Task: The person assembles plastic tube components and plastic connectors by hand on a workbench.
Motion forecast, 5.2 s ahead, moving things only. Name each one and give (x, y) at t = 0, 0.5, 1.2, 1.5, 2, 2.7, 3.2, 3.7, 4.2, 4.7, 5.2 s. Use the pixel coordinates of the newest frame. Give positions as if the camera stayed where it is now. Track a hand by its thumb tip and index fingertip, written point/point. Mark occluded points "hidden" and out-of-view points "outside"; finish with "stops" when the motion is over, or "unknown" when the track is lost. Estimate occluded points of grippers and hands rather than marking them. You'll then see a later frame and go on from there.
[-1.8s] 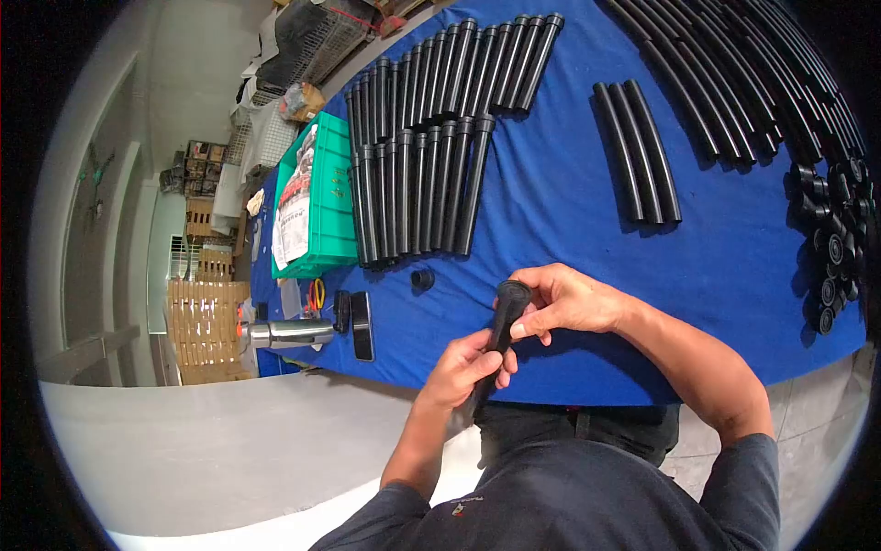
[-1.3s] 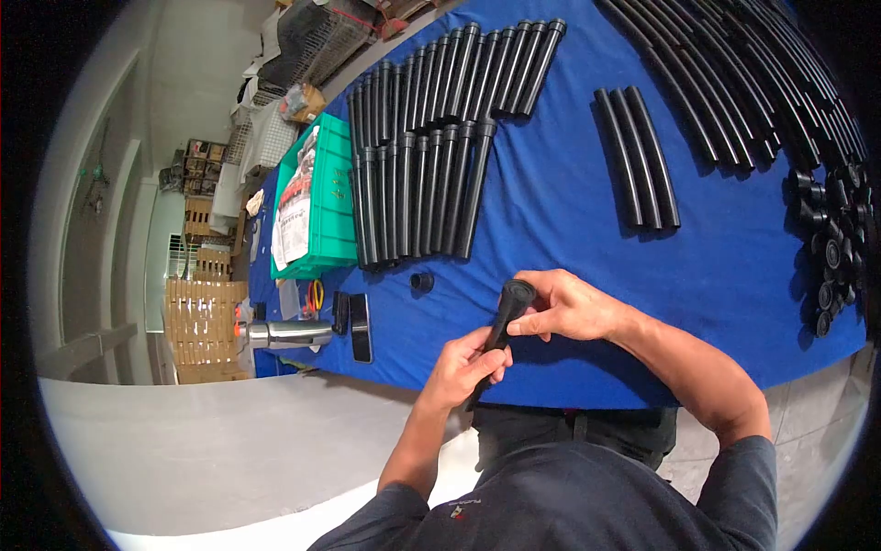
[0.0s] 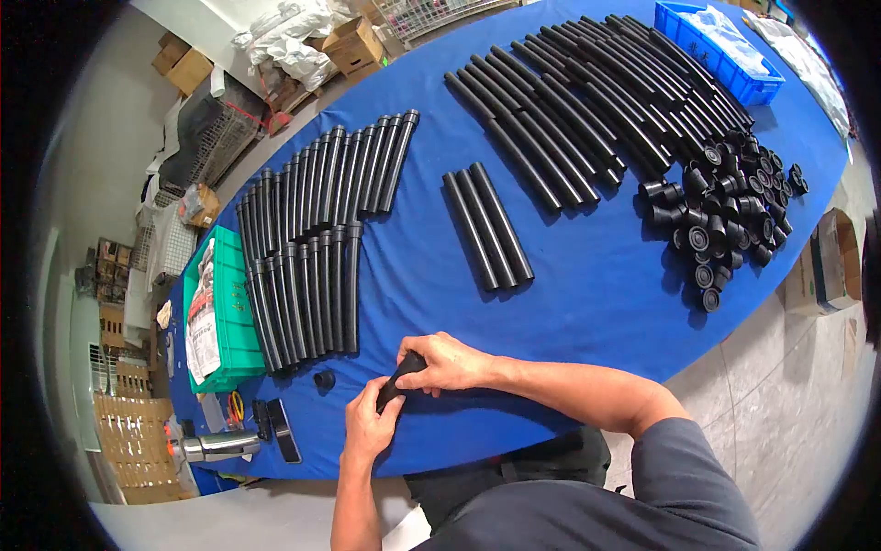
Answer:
black plastic tube with end connector: (394, 383) (394, 393) (371, 403) (367, 399) (368, 397) (367, 397) (366, 398) (362, 397) (374, 389) (310, 303) (315, 301)
left hand: (399, 397)/(389, 383) (402, 405)/(387, 391) (368, 414)/(362, 392) (364, 408)/(355, 390) (364, 410)/(359, 389) (365, 409)/(358, 389) (367, 407)/(359, 387) (359, 403)/(356, 381) (403, 418)/(382, 401) (318, 313)/(303, 307) (308, 290)/(293, 287)
right hand: (400, 383)/(407, 367) (404, 396)/(410, 378) (400, 390)/(411, 384) (403, 399)/(415, 389) (402, 390)/(414, 384) (401, 399)/(407, 383) (403, 397)/(408, 379) (405, 396)/(399, 376) (405, 366)/(405, 360) (398, 350)/(397, 327) (399, 355)/(395, 341)

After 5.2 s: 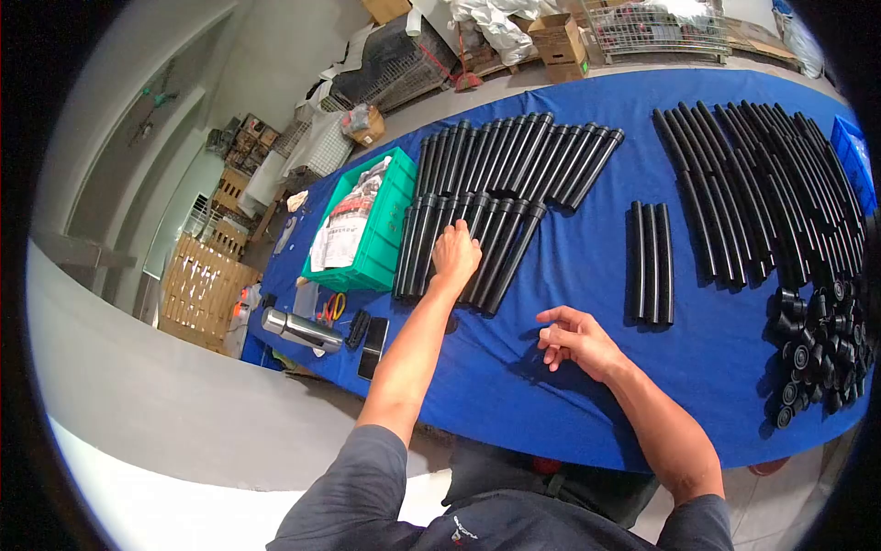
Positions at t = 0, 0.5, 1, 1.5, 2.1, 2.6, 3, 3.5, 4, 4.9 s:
black plastic tube: (639, 259) (639, 259) (639, 259) (639, 259) (639, 259) (616, 259) (534, 266) (518, 362) (515, 363) (511, 396)
left hand: (474, 242)/(461, 233) (445, 255)/(436, 251) (457, 331)/(439, 308) (458, 324)/(449, 307) (638, 270)/(604, 272) (627, 268)/(599, 263) (541, 275)/(537, 271) (490, 367)/(491, 347) (446, 313)/(437, 302) (492, 417)/(492, 394)
right hand: (543, 333)/(538, 321) (539, 336)/(536, 330) (539, 344)/(535, 334) (536, 349)/(534, 342) (534, 371)/(535, 356) (534, 371)/(535, 358) (539, 353)/(534, 340) (543, 337)/(545, 336) (542, 340)/(542, 336) (547, 393)/(519, 383)

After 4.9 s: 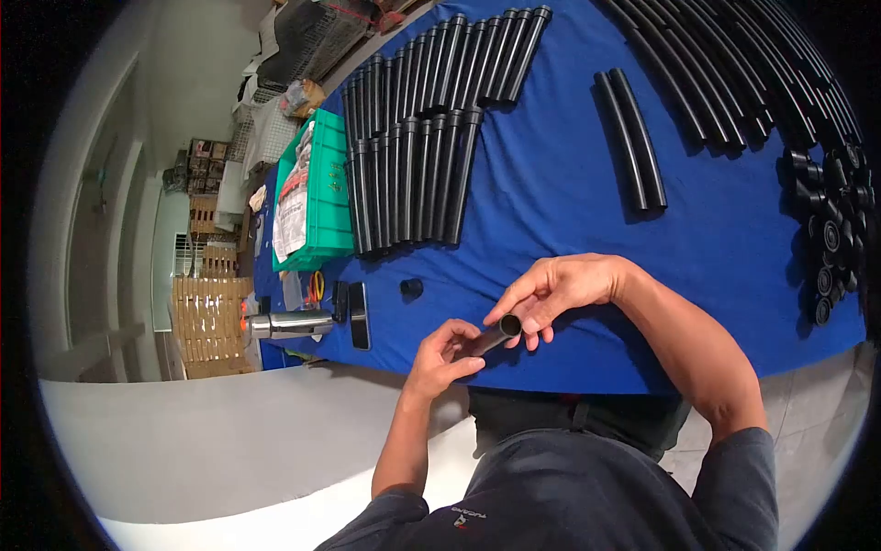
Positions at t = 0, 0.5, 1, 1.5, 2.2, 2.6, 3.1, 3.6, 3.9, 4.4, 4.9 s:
black plastic tube: (489, 339) (487, 334) (447, 325) (477, 320) (469, 322) (464, 316) (463, 312) (468, 318) (469, 323) (424, 287) (434, 279)
black plastic connector cap: (412, 289) (412, 289) (412, 289) (412, 289) (412, 289) (408, 290) (480, 273) (488, 274) (488, 278) (508, 243) (499, 253)
left hand: (480, 363)/(475, 336) (472, 357)/(485, 343) (442, 335)/(437, 312) (483, 343)/(474, 343) (479, 327)/(474, 307) (421, 289)/(402, 272) (506, 277)/(480, 261) (503, 334)/(496, 314) (468, 310)/(506, 300) (455, 282)/(446, 262) (459, 277)/(453, 259)
right hand: (525, 329)/(492, 323) (520, 320)/(494, 318) (513, 331)/(478, 301) (516, 327)/(483, 307) (505, 329)/(483, 308) (502, 292)/(491, 282) (497, 267)/(488, 261) (495, 265)/(493, 274) (495, 266)/(494, 279) (509, 250)/(507, 233) (506, 268)/(502, 247)

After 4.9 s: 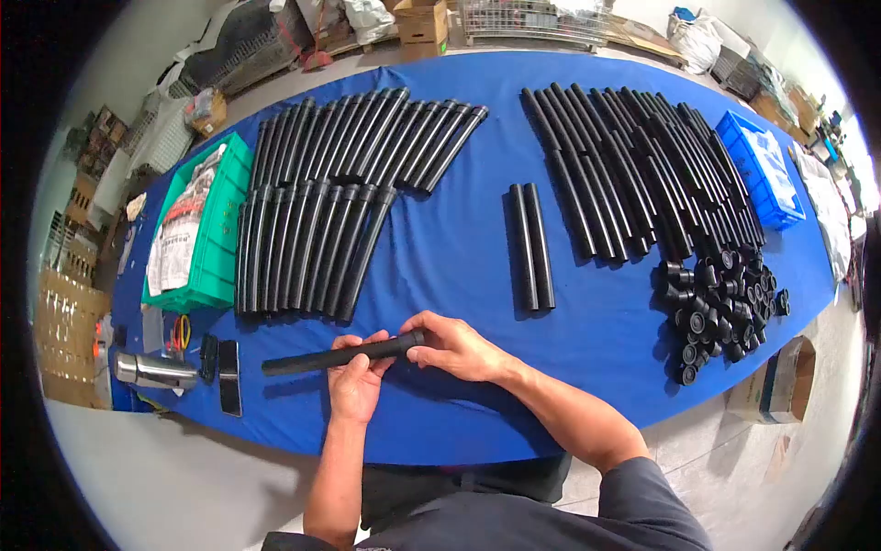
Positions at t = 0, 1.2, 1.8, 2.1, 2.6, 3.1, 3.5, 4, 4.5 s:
black plastic tube: (340, 357) (339, 359) (345, 379) stops
black plastic connector cap: (414, 340) (411, 363) (410, 380) stops
left hand: (362, 357)/(355, 338) (362, 361)/(364, 343) (325, 382)/(329, 366) (327, 382)/(330, 367) (328, 380)/(331, 365) (330, 384)/(330, 369) (334, 384)/(334, 367) stops
right hand: (411, 353)/(406, 332) (397, 374)/(396, 346) (400, 394)/(399, 368) (401, 394)/(398, 370) (395, 392)/(393, 362) (396, 393)/(396, 369) (397, 395)/(396, 371) (396, 392)/(391, 367) (398, 398)/(395, 378)

